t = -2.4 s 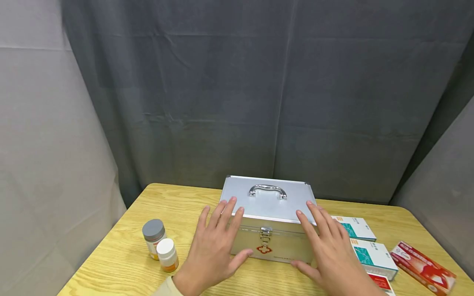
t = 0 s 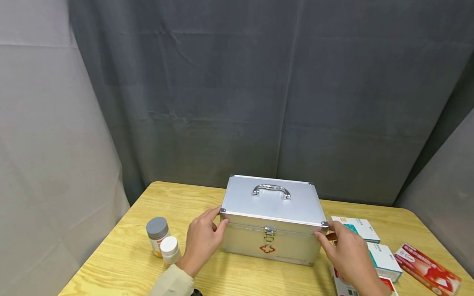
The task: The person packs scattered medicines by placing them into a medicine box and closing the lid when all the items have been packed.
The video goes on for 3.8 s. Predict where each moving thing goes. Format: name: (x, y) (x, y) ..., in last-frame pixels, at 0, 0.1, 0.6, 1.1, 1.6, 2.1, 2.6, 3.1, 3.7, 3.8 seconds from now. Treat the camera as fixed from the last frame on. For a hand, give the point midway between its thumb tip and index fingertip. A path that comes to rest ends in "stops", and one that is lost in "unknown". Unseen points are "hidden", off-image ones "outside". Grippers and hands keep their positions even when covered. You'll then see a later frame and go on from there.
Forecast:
right hand: (324, 230) (323, 230) (323, 229) (325, 232) (325, 230) (325, 231) (326, 227) (326, 224) (327, 219) (326, 218)

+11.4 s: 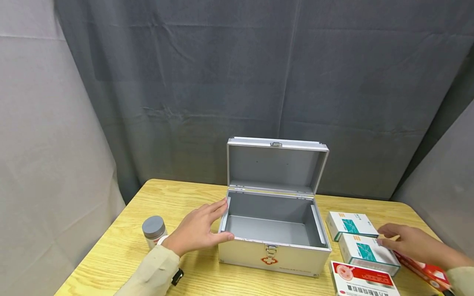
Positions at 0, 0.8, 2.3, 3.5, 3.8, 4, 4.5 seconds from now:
right hand: (378, 236) (378, 246) (378, 252) (382, 237) (379, 239) (375, 240) (373, 243)

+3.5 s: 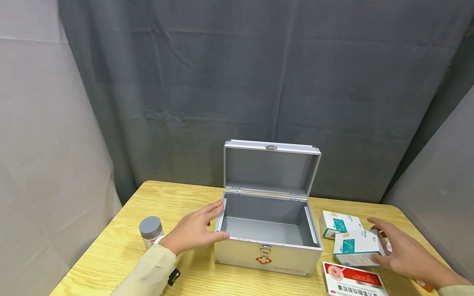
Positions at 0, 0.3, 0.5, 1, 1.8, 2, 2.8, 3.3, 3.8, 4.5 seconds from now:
white and teal medicine carton: (359, 247) (362, 247) (361, 247) (363, 248) (368, 249) (369, 244) (356, 230) (345, 219) (335, 211) (331, 204)
right hand: (371, 237) (368, 238) (365, 239) (363, 242) (368, 239) (371, 235) (357, 220) (347, 212) (337, 204) (331, 198)

